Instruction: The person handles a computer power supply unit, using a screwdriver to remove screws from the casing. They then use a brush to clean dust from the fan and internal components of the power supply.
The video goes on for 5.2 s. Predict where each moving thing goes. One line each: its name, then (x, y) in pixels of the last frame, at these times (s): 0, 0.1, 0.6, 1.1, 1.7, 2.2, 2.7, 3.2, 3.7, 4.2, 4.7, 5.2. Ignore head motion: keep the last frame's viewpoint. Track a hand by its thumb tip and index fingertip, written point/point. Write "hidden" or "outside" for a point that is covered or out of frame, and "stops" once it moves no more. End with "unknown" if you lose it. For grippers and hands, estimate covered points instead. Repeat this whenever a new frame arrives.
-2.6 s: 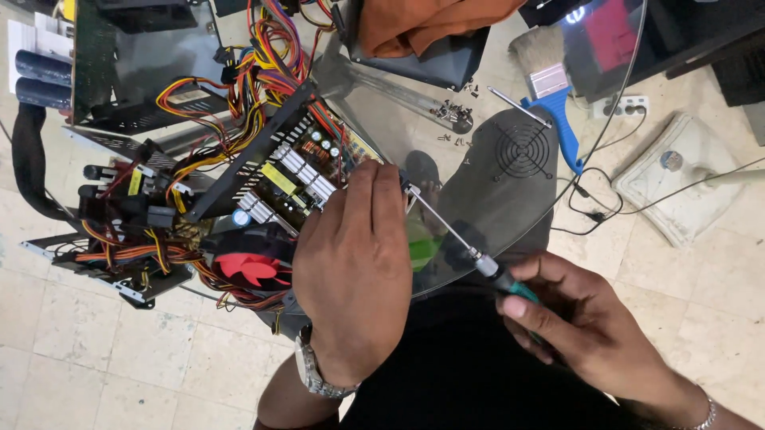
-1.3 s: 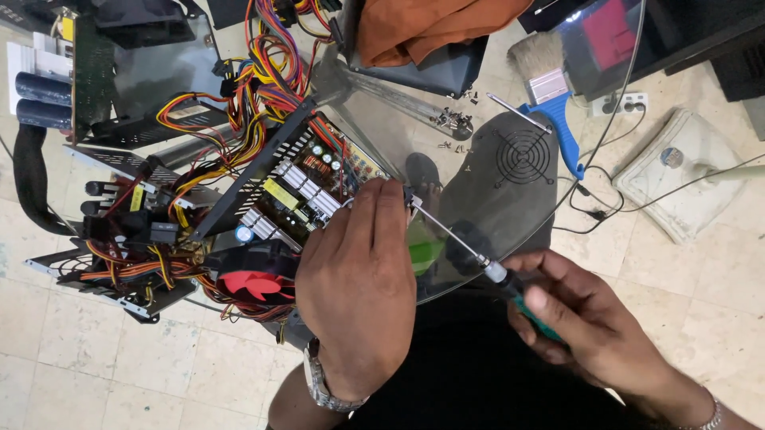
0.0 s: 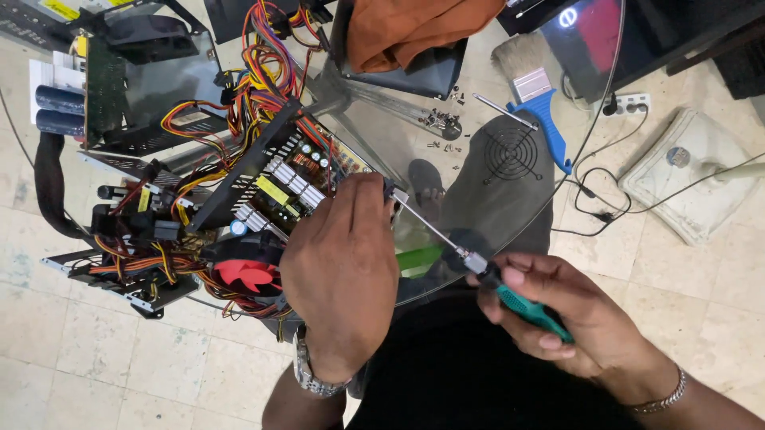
green-handled screwdriver: (479, 265) (475, 264) (478, 267) (474, 264) (475, 261) (475, 265) (480, 262) (477, 260) (479, 252) (479, 244) (476, 248) (478, 242)
left hand: (385, 192)/(376, 188) (386, 193)/(377, 184) (390, 200)/(379, 183) (387, 194)/(378, 185) (383, 193)/(373, 176) (381, 191)/(375, 177) (381, 191)/(376, 179) (381, 189)/(373, 178) (369, 191)/(371, 173) (377, 191)/(368, 173) (370, 192)/(367, 172) (382, 194)/(357, 179)
right hand: (505, 286)/(478, 282) (486, 304)/(487, 266) (505, 282)/(468, 277) (488, 291)/(488, 284) (487, 288)/(484, 280) (497, 283)/(484, 279) (500, 289)/(496, 274) (489, 293)/(496, 269) (492, 289)/(504, 261) (504, 267)/(491, 245) (488, 285)/(496, 255) (510, 258)/(493, 241)

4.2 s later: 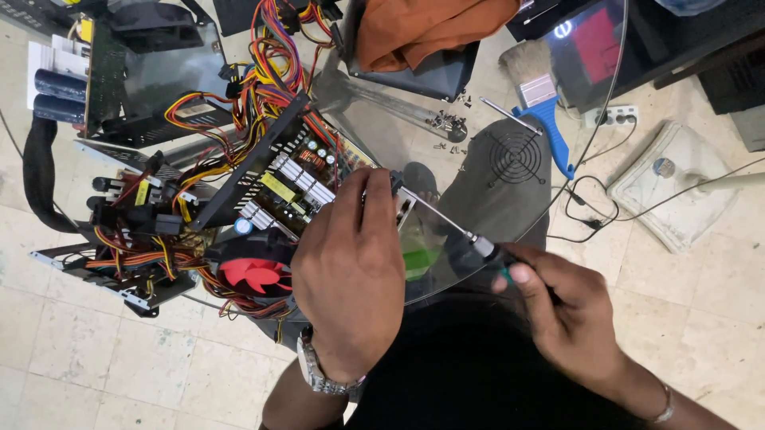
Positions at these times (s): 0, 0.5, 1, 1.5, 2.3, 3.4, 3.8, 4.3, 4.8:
green-handled screwdriver: (484, 247) (481, 251) (484, 245) (481, 251) (484, 247) (480, 245) (485, 238) (485, 241) (500, 256)
left hand: (388, 191)/(380, 173) (381, 192)/(379, 173) (393, 195)/(369, 179) (390, 194)/(373, 181) (396, 194)/(376, 180) (391, 195)/(371, 181) (397, 208)/(367, 183) (378, 217)/(365, 197) (376, 215)/(364, 193)
right hand: (510, 271)/(496, 248) (493, 288)/(501, 258) (516, 261)/(498, 244) (492, 287)/(496, 259) (498, 282)/(510, 253) (509, 259)/(501, 242) (504, 266)/(521, 236) (502, 269)/(513, 235) (515, 285)/(513, 255)

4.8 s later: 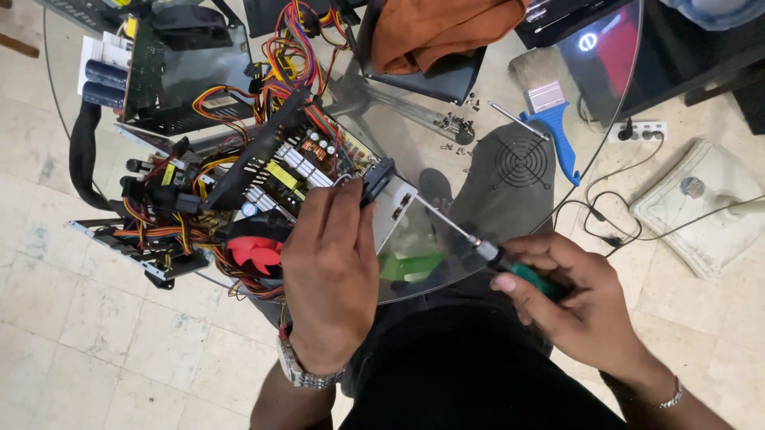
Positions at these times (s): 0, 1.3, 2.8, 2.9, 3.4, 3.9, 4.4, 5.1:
green-handled screwdriver: (490, 252) (559, 200) (558, 294) (553, 298) (491, 278) (479, 266) (477, 257) (473, 259)
open power supply unit with red fan: (301, 191) (306, 205) (306, 205) (306, 205) (302, 197) (304, 197) (300, 191) (305, 197)
left hand: (370, 203)/(360, 181) (494, 203)/(503, 194) (475, 255)/(501, 234) (462, 267)/(489, 240) (377, 243)/(342, 218) (381, 211)/(355, 203) (369, 203)/(344, 194) (383, 213)/(361, 200)
right hand: (502, 281)/(504, 252) (563, 223)/(578, 198) (572, 320)/(577, 290) (566, 323)/(571, 293) (514, 301)/(515, 271) (498, 288)/(500, 260) (496, 280)/(506, 253) (488, 280)/(499, 261)

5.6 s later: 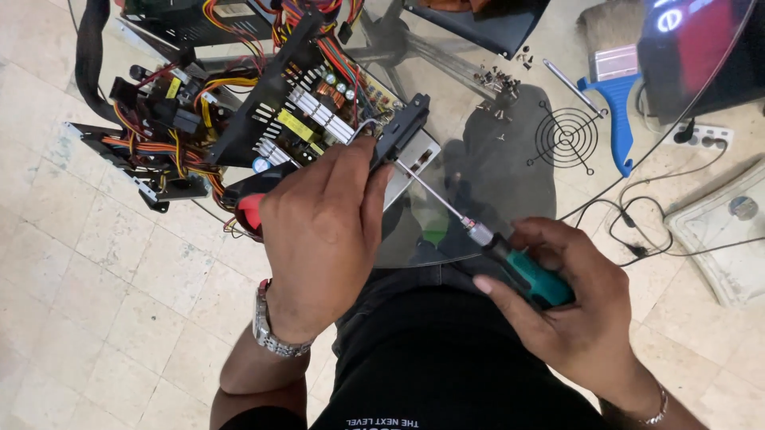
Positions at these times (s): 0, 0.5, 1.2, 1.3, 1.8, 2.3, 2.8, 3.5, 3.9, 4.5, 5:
left hand: (389, 164)/(374, 146) (377, 162)/(362, 176) (365, 167)/(358, 183) (363, 166)/(355, 184) (347, 175)/(355, 187) (354, 173)/(356, 185) (356, 167)/(356, 188) (346, 179)/(355, 186) (350, 172)/(356, 184) (349, 180)/(361, 182) (351, 177)/(363, 178)
right hand: (490, 275)/(517, 235) (491, 275)/(522, 250) (496, 274)/(508, 245) (500, 278)/(508, 240) (498, 273)/(515, 245) (499, 268)/(511, 245) (489, 270)/(508, 241) (503, 256)/(495, 232) (493, 271)/(502, 241) (493, 267)/(523, 239) (493, 264)/(517, 239)

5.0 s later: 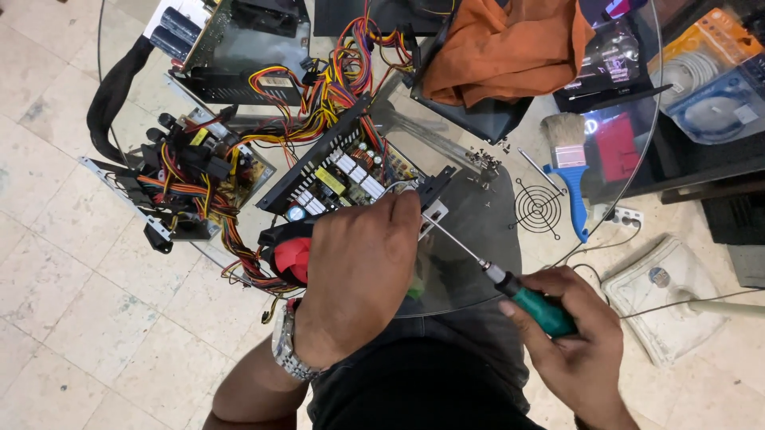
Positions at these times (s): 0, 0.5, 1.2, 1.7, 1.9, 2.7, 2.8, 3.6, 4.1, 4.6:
green-handled screwdriver: (496, 275) (494, 274) (497, 275) (501, 275) (497, 277) (508, 275) (509, 274) (513, 270) stops
left hand: (389, 226)/(402, 227) (389, 225)/(400, 227) (387, 224)/(400, 225) (388, 224)/(402, 227) (388, 224)/(403, 224) (391, 222)/(403, 225) (389, 223)/(403, 220) (401, 217)/(403, 226) (403, 210)/(402, 229) (411, 214)/(403, 225)
right hand: (504, 307)/(523, 286) (514, 310)/(525, 287) (509, 308)/(535, 291) (524, 306)/(528, 285) (508, 311)/(537, 287) (523, 307)/(547, 292) (538, 300)/(543, 283) (542, 300)/(548, 273) (529, 297)/(552, 271) (515, 296)/(539, 275)

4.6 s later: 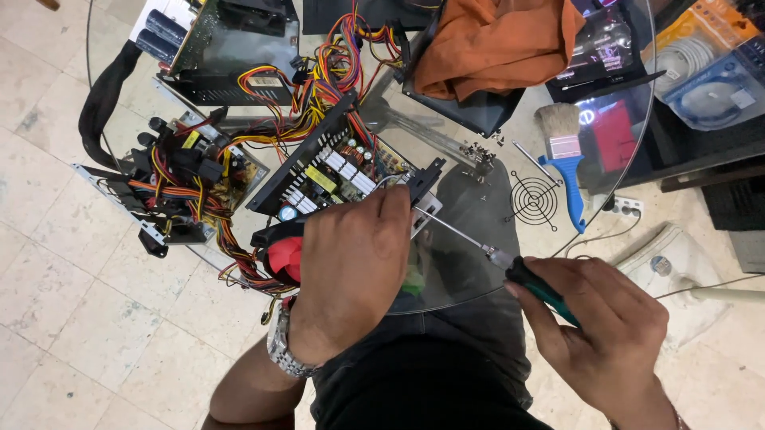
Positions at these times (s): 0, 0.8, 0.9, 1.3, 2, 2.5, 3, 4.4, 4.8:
green-handled screwdriver: (504, 262) (496, 280) (528, 282) (604, 187) (582, 148) (585, 143) (590, 140) (580, 125) (580, 125)
open power supply unit with red fan: (336, 193) (343, 191) (343, 192) (356, 206) (368, 241) (367, 227) (364, 210) (375, 222) (360, 228)
left hand: (400, 210)/(392, 221) (407, 213)/(393, 212) (408, 212)/(397, 205) (413, 238)/(406, 217) (376, 236)/(377, 207) (355, 200)/(361, 168) (345, 184)/(353, 153) (398, 271)/(357, 284) (367, 238)/(343, 247)
right hand: (507, 289)/(531, 267) (524, 301)/(510, 288) (551, 302)/(540, 283) (612, 210)/(621, 193) (593, 166)/(598, 146) (594, 166)/(604, 144) (594, 159)/(609, 138) (574, 164)/(593, 158) (578, 172)/(581, 150)

